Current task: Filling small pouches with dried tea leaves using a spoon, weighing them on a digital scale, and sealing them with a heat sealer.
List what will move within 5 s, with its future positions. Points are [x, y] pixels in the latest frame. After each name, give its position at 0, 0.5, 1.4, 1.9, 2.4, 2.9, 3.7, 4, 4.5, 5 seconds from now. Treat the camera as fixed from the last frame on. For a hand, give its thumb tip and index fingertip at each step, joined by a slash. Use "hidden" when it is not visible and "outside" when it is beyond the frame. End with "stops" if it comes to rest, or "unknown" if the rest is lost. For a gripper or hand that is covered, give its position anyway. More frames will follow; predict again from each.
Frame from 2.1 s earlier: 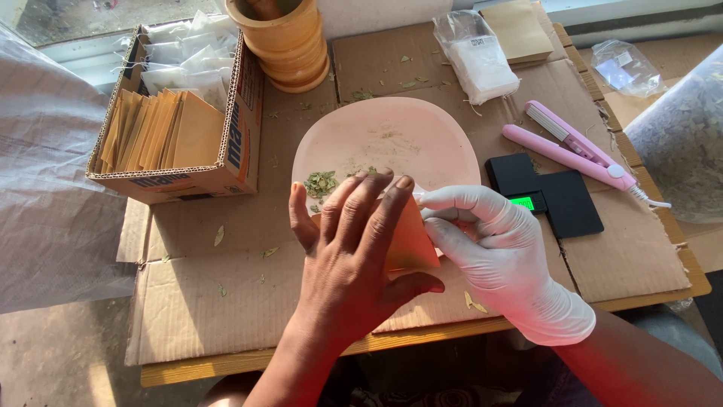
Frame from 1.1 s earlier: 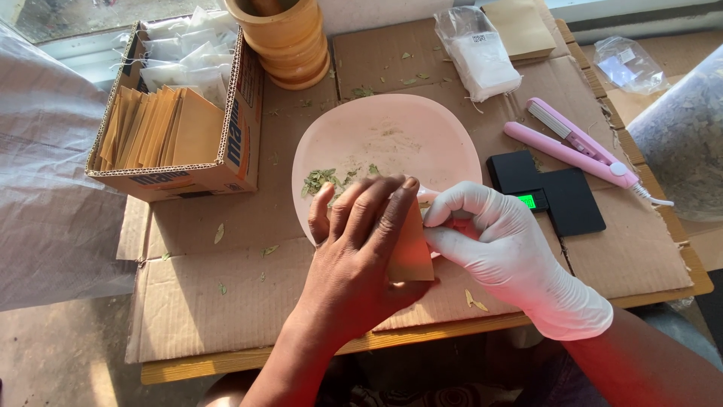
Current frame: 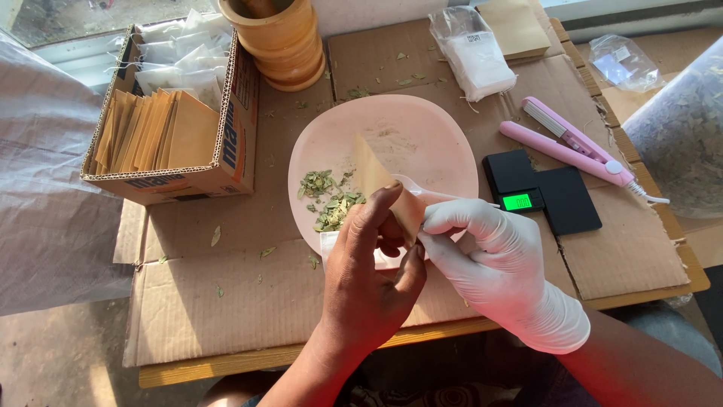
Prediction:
brown kraft paper pouch: [384, 190] [392, 188] [404, 209] [397, 241] [391, 245] [404, 259] [386, 246] [389, 257] [383, 244] [370, 223]
left hand: [413, 246]/[398, 194] [404, 246]/[391, 194] [408, 271]/[380, 180] [399, 277]/[394, 180] [376, 280]/[388, 185] [392, 286]/[408, 208] [371, 290]/[374, 194] [376, 287]/[387, 208] [377, 267]/[379, 203] [360, 250]/[356, 180]
right hand: [426, 233]/[428, 226] [424, 232]/[422, 227] [446, 212]/[421, 212] [420, 237]/[420, 241] [416, 237]/[445, 255] [444, 248]/[393, 189] [456, 220]/[394, 186] [450, 225]/[385, 195] [412, 244]/[416, 244] [405, 237]/[397, 234]

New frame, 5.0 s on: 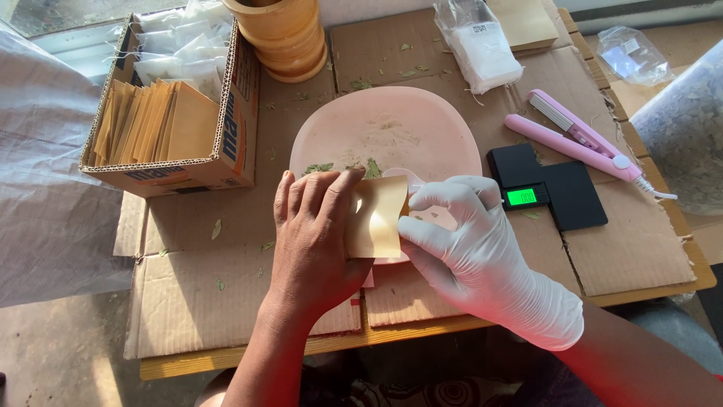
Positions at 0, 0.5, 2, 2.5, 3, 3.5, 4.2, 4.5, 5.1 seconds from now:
brown kraft paper pouch: [373, 217] [373, 223] [325, 230] [296, 227] [294, 230] [300, 229] [346, 214] [345, 214] [355, 218]
filled white tea bag: [355, 258] [355, 258] [355, 258] [340, 261] [341, 265] [370, 246] [405, 211] stops
left hand: [362, 245]/[358, 173] [366, 276]/[364, 181] [326, 247]/[334, 193] [302, 240]/[301, 189] [307, 247]/[298, 197] [303, 240]/[302, 194] [347, 221]/[338, 177] [342, 220]/[336, 176] [344, 230]/[346, 175]
right hand: [408, 231]/[401, 229] [402, 239]/[406, 244] [403, 226]/[386, 197] [333, 243]/[359, 228] [330, 242]/[362, 225] [384, 238]/[379, 233] [421, 190]/[426, 191] stops

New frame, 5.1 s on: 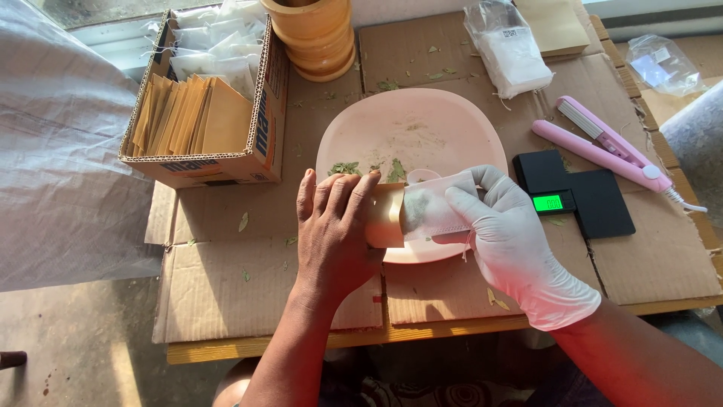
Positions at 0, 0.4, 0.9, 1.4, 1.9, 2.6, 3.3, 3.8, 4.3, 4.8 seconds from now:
brown kraft paper pouch: [382, 217] [379, 215] [383, 216] [384, 218] [390, 224] [395, 222] [392, 221] [394, 222] [400, 224] [400, 225]
filled white tea bag: [435, 208] [433, 207] [434, 210] [434, 212] [439, 213] [442, 211] [437, 214] [432, 216] [435, 221] [433, 224]
left hand: [370, 229]/[376, 175] [369, 228]/[370, 174] [369, 238]/[375, 173] [371, 242]/[376, 173] [390, 257]/[381, 179] [385, 252]/[384, 181] [381, 253]/[381, 179] [387, 253]/[387, 178] [391, 259]/[392, 179] [388, 257]/[394, 181]
right hand: [449, 190]/[455, 189] [447, 191]/[459, 195] [443, 195]/[447, 189] [442, 199]/[447, 193] [424, 217]/[444, 175] [427, 210]/[451, 173] [428, 213]/[445, 180] [430, 208]/[439, 179] [420, 217]/[429, 178] [425, 210]/[430, 179]

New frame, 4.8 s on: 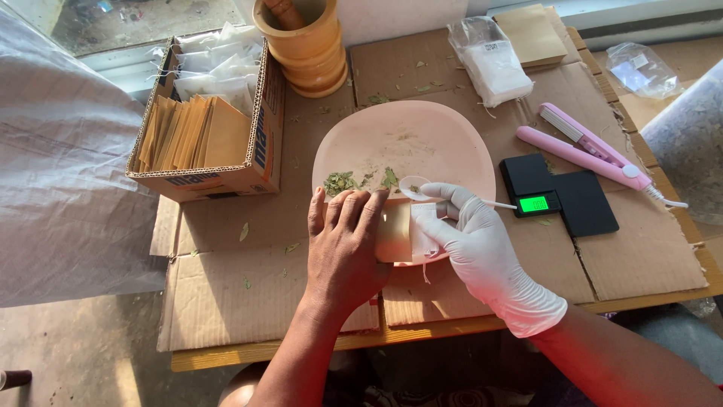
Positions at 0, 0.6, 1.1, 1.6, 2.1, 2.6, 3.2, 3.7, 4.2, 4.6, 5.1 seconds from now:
brown kraft paper pouch: [392, 231] [388, 241] [401, 259] [390, 215] [387, 219] [375, 215] [359, 214] [372, 219] [378, 223] [373, 231] [383, 236]
filled white tea bag: [423, 228] [414, 259] hidden hidden hidden hidden hidden hidden hidden hidden hidden
left hand: [382, 263]/[385, 189] [411, 269]/[415, 207] [398, 286]/[432, 236] [340, 214]/[339, 168] [366, 197]/[362, 167] [346, 194]/[349, 170] [333, 200]/[321, 175] [349, 206]/[343, 175] [343, 200]/[349, 170] [332, 205]/[340, 170] [338, 202]/[355, 173]
right hand: [415, 215]/[420, 186] [430, 244]/[415, 243] [413, 264]/[420, 259] [415, 242]/[427, 233] [416, 245]/[407, 188] [405, 249]/[389, 203] [396, 257]/[391, 232] [399, 264]/[388, 231] [397, 272]/[392, 248] [397, 277]/[379, 246] [406, 283]/[387, 243]

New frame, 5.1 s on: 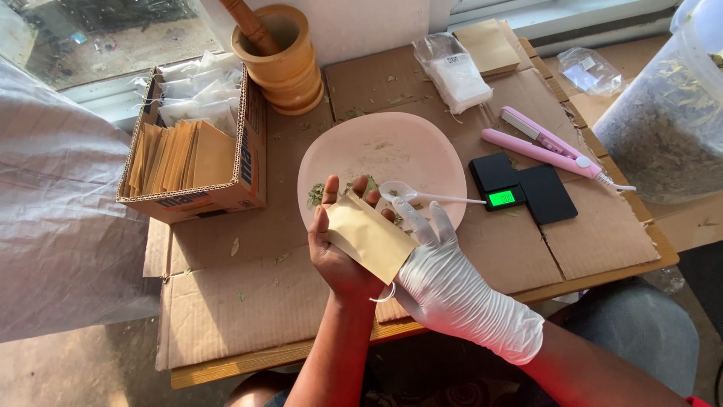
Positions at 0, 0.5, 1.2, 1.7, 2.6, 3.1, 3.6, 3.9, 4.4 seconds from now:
brown kraft paper pouch: [367, 236] [369, 235] [363, 235] [348, 226] [343, 224] [341, 230] [352, 233] [350, 226] [348, 225]
left hand: [323, 209]/[336, 181] [332, 212]/[343, 180] [326, 212]/[338, 179] [300, 209]/[317, 183] [295, 210]/[309, 183] [297, 214]/[311, 182] [309, 218]/[325, 188] [307, 211]/[323, 185] [304, 211]/[320, 190]
right hand: [391, 279]/[371, 242] [385, 268]/[376, 246] [380, 274]/[364, 244] [409, 257]/[399, 243] [364, 269]/[375, 256] [391, 243]/[380, 238] [395, 240]/[391, 215] [400, 233]/[399, 222] [390, 253]/[382, 241]

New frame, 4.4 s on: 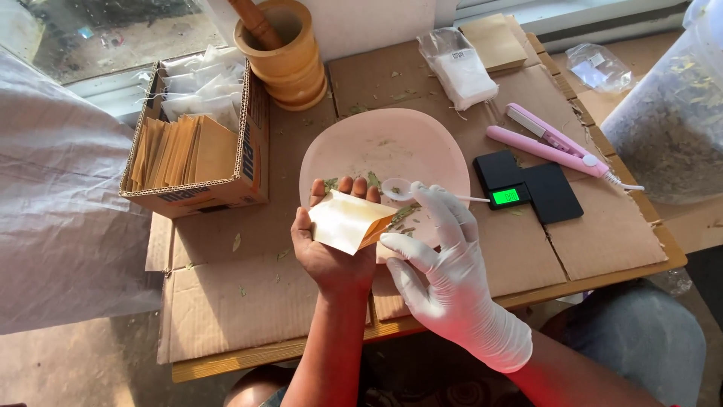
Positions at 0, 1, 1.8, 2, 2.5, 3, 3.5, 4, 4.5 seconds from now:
brown kraft paper pouch: [350, 222] [358, 224] [361, 226] [362, 226] [362, 227] [351, 223] [350, 208] [390, 222] [390, 223]
left hand: [306, 207]/[322, 186] [314, 207]/[330, 182] [321, 209]/[335, 183] [322, 209]/[336, 183] [319, 211]/[333, 184] [308, 215]/[314, 187] [331, 222]/[315, 194] [373, 226]/[360, 186] [386, 218]/[381, 208]
right hand: [392, 250]/[384, 239] [393, 257]/[387, 249] [384, 261]/[393, 261] [385, 263]/[388, 252] [387, 262]/[393, 259] [404, 242]/[397, 232] [394, 218]/[396, 200] [414, 182]/[389, 168] [410, 202]/[405, 188]

